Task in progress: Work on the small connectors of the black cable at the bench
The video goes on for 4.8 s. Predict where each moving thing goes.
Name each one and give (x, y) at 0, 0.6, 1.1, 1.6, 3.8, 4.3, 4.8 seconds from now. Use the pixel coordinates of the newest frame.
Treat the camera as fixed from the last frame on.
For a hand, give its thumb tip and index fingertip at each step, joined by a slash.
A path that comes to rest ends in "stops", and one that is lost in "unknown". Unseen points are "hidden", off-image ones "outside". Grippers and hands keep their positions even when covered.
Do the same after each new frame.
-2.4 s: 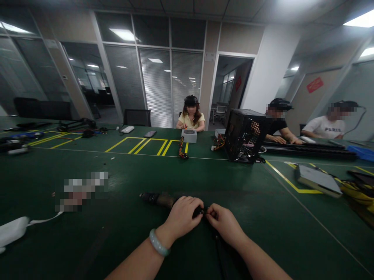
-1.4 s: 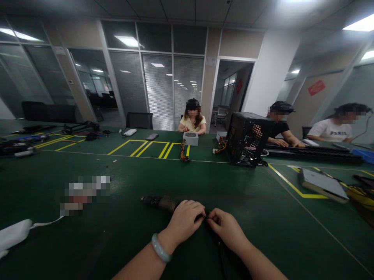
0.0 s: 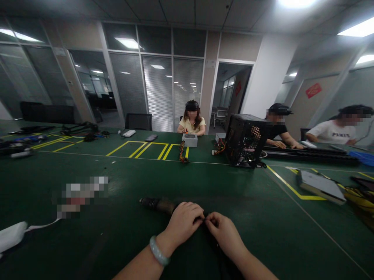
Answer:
black corded electric screwdriver: (171, 208) (172, 208) (171, 208) (174, 207) hidden hidden (233, 259)
left hand: (201, 220)/(203, 220) (200, 221)/(203, 219) (197, 221)/(206, 212) (200, 220)/(209, 203) (204, 227)/(208, 218) (204, 226)/(209, 216) (170, 187)/(179, 184)
right hand: (208, 220)/(207, 225) (207, 220)/(206, 224) (207, 220)/(205, 220) (214, 213)/(211, 213) unknown

